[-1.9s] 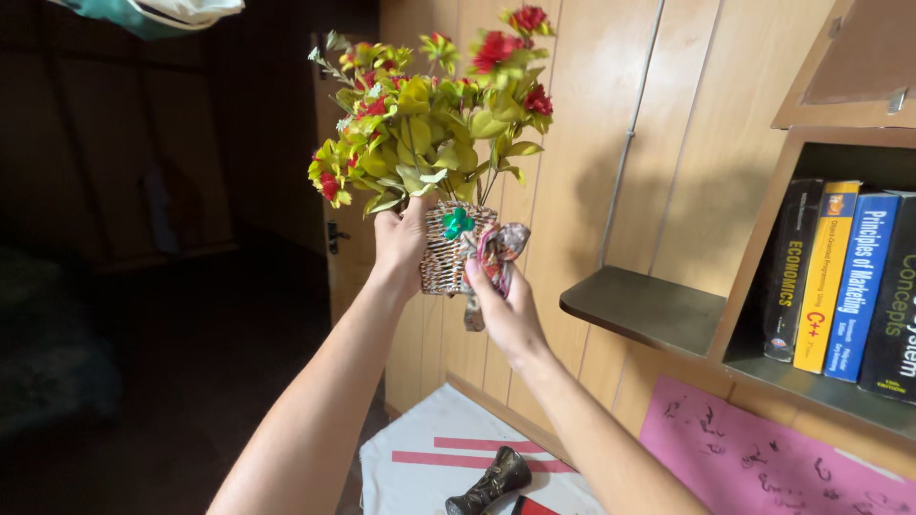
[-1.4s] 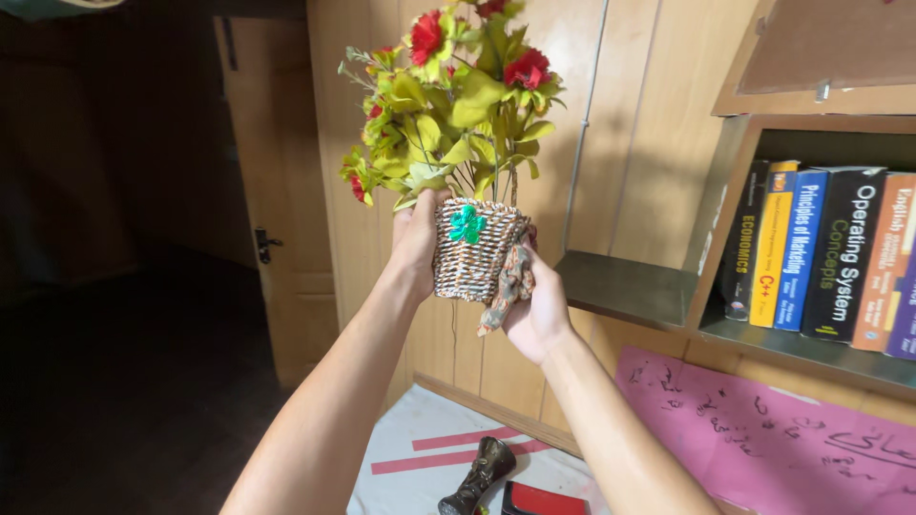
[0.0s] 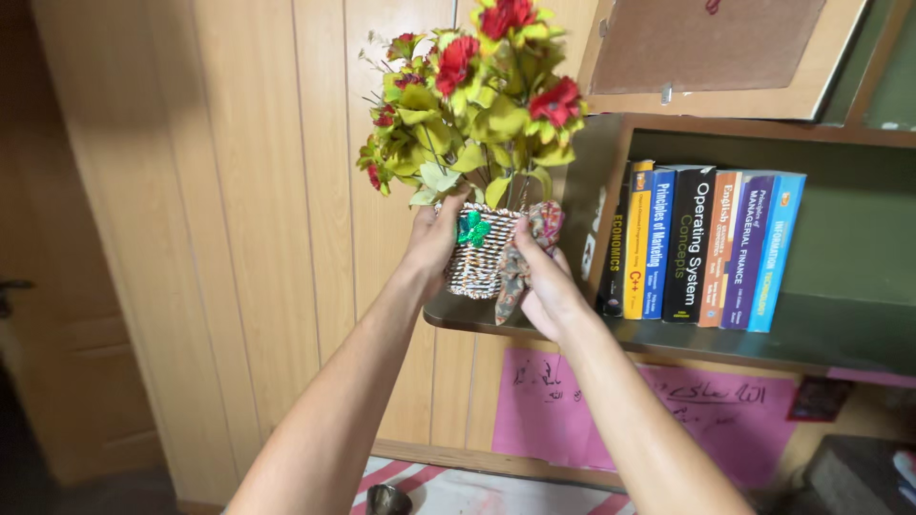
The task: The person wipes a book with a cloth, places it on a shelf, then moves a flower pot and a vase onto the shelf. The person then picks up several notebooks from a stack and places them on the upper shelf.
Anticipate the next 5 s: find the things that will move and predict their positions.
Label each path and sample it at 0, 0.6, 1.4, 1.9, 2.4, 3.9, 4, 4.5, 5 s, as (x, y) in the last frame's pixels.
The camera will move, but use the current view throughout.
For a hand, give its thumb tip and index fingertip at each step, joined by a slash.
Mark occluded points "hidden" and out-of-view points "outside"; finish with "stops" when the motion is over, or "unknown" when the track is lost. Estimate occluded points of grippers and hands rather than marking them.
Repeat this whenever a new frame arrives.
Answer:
woven basket of red artificial flowers: (481, 169) (503, 165) (520, 164) (510, 169) (532, 190) (550, 179) (546, 177) (572, 183) (569, 193)
patterned cloth: (524, 257) (518, 283) (522, 263) (508, 257) (523, 273) (549, 250) (546, 248) (546, 253) (547, 267)
left hand: (461, 190)/(463, 204) (478, 176)/(500, 198) (510, 176)/(536, 184) (506, 185)/(525, 189) (521, 236)/(535, 227) (540, 196)/(543, 188) (537, 190)/(540, 181) (559, 224)/(552, 211) (553, 222)/(544, 205)
right hand: (520, 220)/(494, 227) (527, 228)/(497, 223) (550, 193)/(520, 202) (499, 218)/(523, 223) (523, 236)/(546, 236) (524, 257)/(572, 236) (522, 257)/(568, 233) (521, 252)/(574, 238) (535, 246)/(580, 238)

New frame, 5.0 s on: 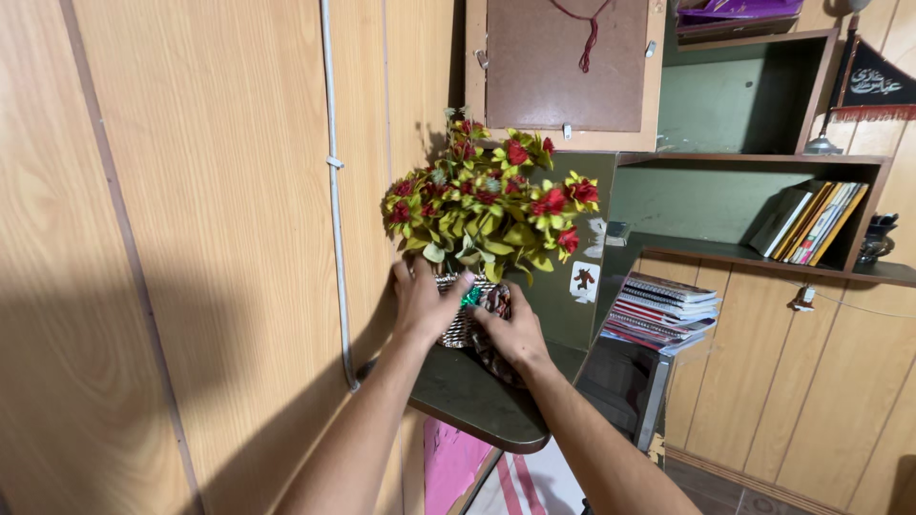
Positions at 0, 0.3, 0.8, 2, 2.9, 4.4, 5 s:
woven basket of red artificial flowers: (472, 237) (468, 235) (461, 235) (476, 249) (464, 284) (438, 442) outside
patterned cloth: (494, 326) (500, 324) (475, 322) (522, 363) (524, 411) outside outside
left hand: (470, 275)/(413, 257) (472, 296)/(409, 260) (454, 312)/(400, 274) (458, 319)/(445, 314) (455, 322)/(447, 314) (406, 438)/(404, 435) outside
right hand: (476, 310)/(501, 281) (499, 297)/(521, 285) (476, 328)/(482, 303) (521, 338)/(528, 328) (517, 369)/(510, 362) outside outside

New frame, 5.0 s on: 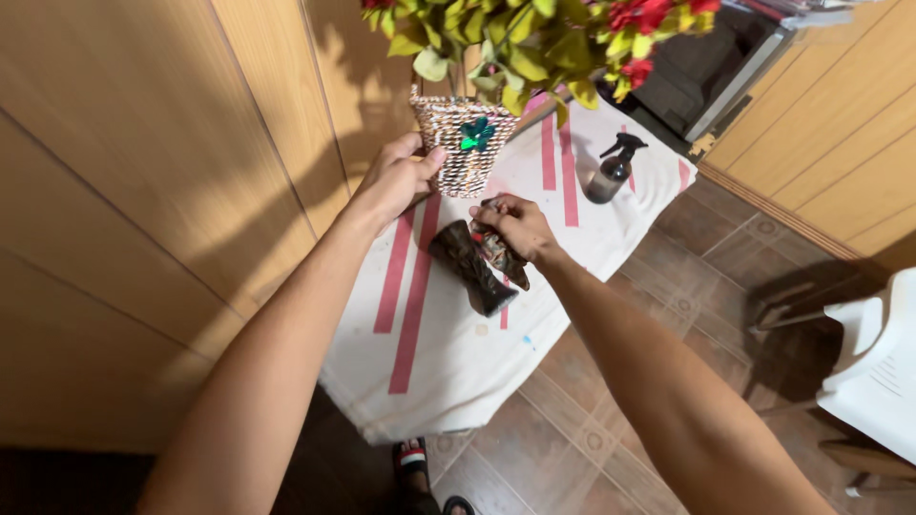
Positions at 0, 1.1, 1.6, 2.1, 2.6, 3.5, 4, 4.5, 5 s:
woven basket of red artificial flowers: (484, 72) (435, 169) (521, 18) outside outside outside outside outside outside
patterned cloth: (499, 246) (473, 313) (523, 253) (604, 79) outside outside outside outside outside
dark embossed vase: (471, 267) (460, 275) (529, 199) (639, 4) outside outside outside outside outside
left hand: (442, 149)/(449, 142) (406, 243)/(411, 237) (460, 130)/(469, 125) outside outside outside outside outside outside
right hand: (474, 211)/(483, 216) (453, 297)/(480, 278) (516, 219)/(540, 202) (610, 3)/outside outside outside outside outside outside

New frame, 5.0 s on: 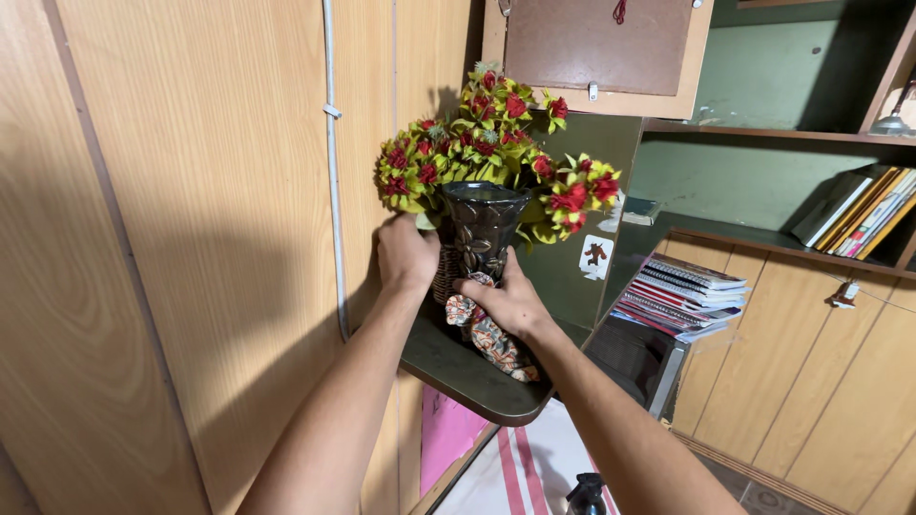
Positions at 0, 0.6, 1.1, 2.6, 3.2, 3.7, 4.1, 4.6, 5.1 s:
woven basket of red artificial flowers: (465, 169) (463, 169) (468, 166) (481, 150) stops
patterned cloth: (488, 332) (480, 325) (469, 325) (483, 331) (530, 382) outside outside outside outside
left hand: (431, 233)/(424, 227) (435, 249)/(426, 249) (433, 264)/(424, 259) (422, 284)/(415, 268) (468, 344)/(466, 346) outside outside outside outside
right hand: (461, 287)/(485, 248) (453, 281)/(477, 251) (443, 278)/(472, 248) (462, 292)/(511, 266) (525, 321)/(535, 322) (528, 493)/outside outside outside outside

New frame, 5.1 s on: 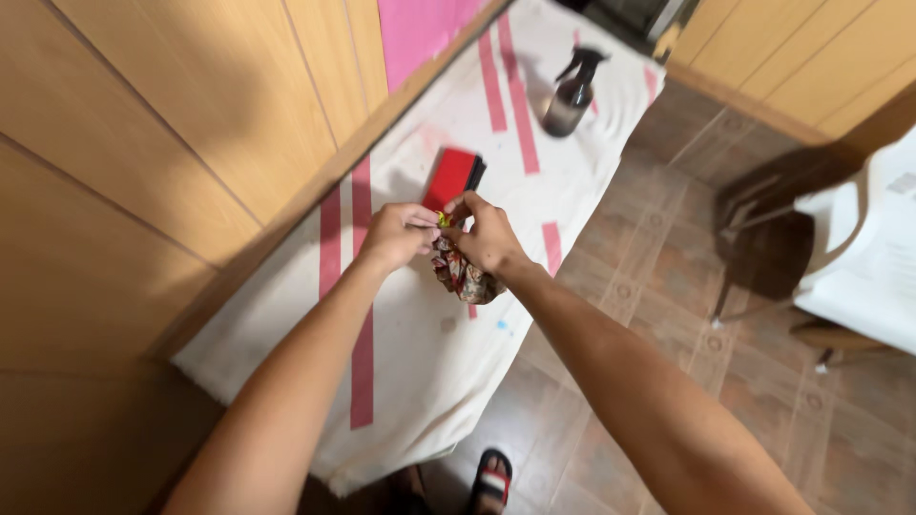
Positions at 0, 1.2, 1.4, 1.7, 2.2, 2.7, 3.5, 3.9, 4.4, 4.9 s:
patterned cloth: (464, 272) outside outside outside outside hidden hidden outside outside outside

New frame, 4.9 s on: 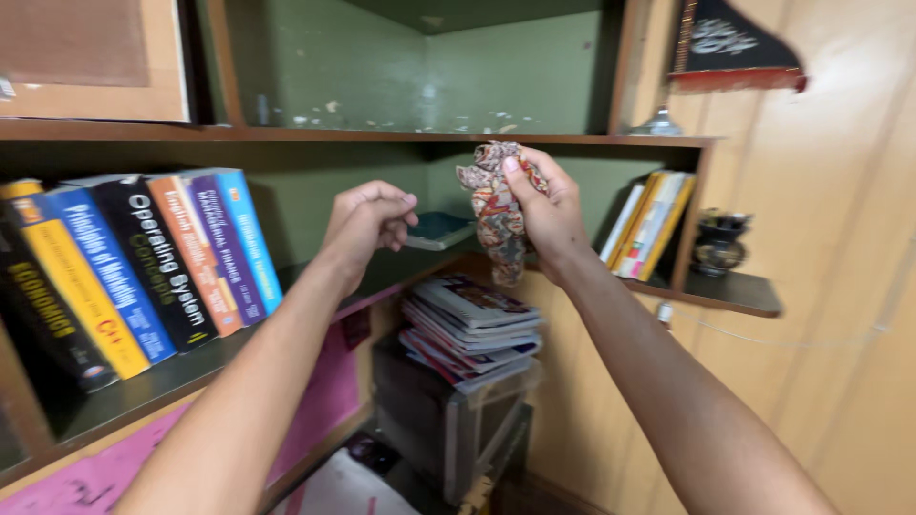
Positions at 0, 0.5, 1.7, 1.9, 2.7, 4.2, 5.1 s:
patterned cloth: (497, 207) (525, 225) (379, 390) (338, 443) outside (377, 457) (461, 289)
left hand: (409, 198)/(408, 206) (388, 218)/(367, 240) (247, 486)/(224, 507) outside outside (342, 479)/(342, 477) (411, 306)/(413, 307)
right hand: (509, 160)/(499, 152) (542, 163)/(519, 182) (351, 378)/(352, 358) (305, 434)/(305, 416) (297, 514)/(303, 501) (360, 446)/(356, 442) (450, 271)/(449, 265)

